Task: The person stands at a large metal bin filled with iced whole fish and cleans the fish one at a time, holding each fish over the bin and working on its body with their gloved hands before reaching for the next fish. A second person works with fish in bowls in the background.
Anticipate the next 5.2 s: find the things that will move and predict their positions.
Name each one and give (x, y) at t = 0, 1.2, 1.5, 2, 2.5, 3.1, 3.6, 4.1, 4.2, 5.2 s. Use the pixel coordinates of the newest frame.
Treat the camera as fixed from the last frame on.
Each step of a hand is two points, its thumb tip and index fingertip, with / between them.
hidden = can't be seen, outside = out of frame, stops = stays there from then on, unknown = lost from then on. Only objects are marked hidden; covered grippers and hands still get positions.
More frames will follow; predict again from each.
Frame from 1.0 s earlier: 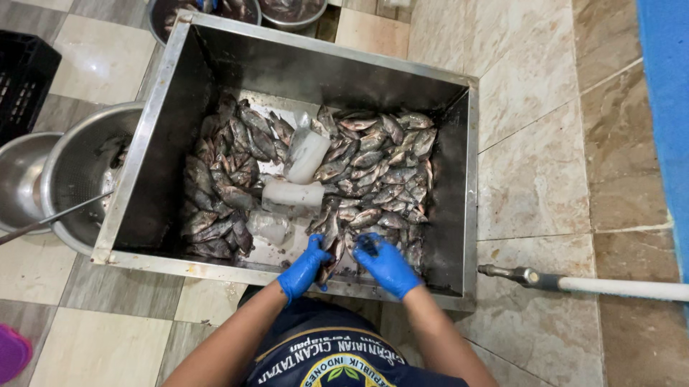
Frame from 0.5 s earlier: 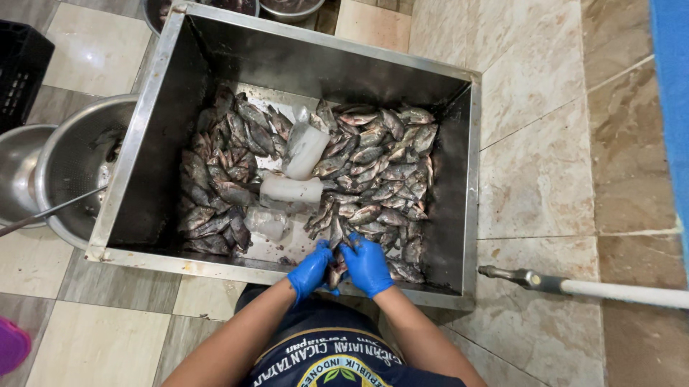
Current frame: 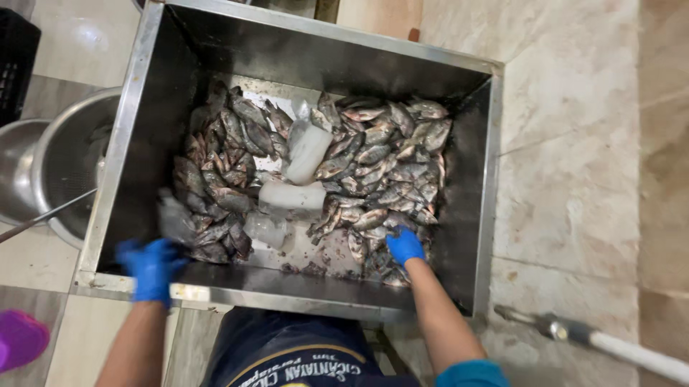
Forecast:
small gray fish with pale belly: (398, 224) (304, 241) (329, 246) (321, 252) (328, 249) (345, 242) (346, 230) (334, 234) (332, 231) (341, 231)
left hand: (164, 227)/(177, 233) (318, 244)/(321, 241) (336, 253)/(339, 240) (336, 252)/(341, 240) (339, 254)/(345, 242) (348, 261)/(356, 252) (347, 256)/(349, 242) (337, 234)/(347, 244) (330, 232)/(343, 237) (332, 231)/(335, 230)
right hand: (384, 231)/(390, 225) (313, 269)/(308, 251) (338, 264)/(347, 252) (331, 285)/(334, 262) (337, 271)/(329, 253) (347, 248)/(349, 237) (345, 243)/(349, 243) (341, 259)/(345, 236) (340, 260)/(343, 234) (339, 260)/(337, 255)

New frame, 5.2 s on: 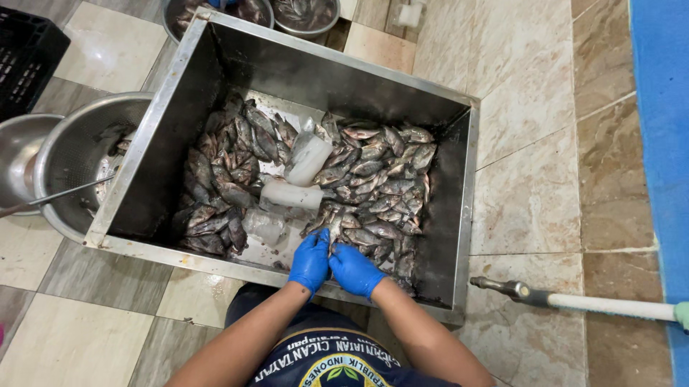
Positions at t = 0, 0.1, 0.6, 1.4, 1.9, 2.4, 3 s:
small gray fish with pale belly: (335, 233) (337, 232) (337, 238) (334, 243) (332, 230) (323, 243) (320, 244)
left hand: (327, 230)/(329, 232) (329, 232)/(328, 233) (330, 241)/(323, 236) (318, 260)/(316, 251) (328, 255)/(319, 235) (319, 249)/(324, 239) (324, 242)/(323, 234)
right hand: (331, 260)/(329, 257) (334, 262)/(334, 260) (335, 259)/(334, 261) (333, 263)/(328, 262) (330, 250)/(341, 239) (338, 249)/(342, 236) (329, 259)/(336, 248)

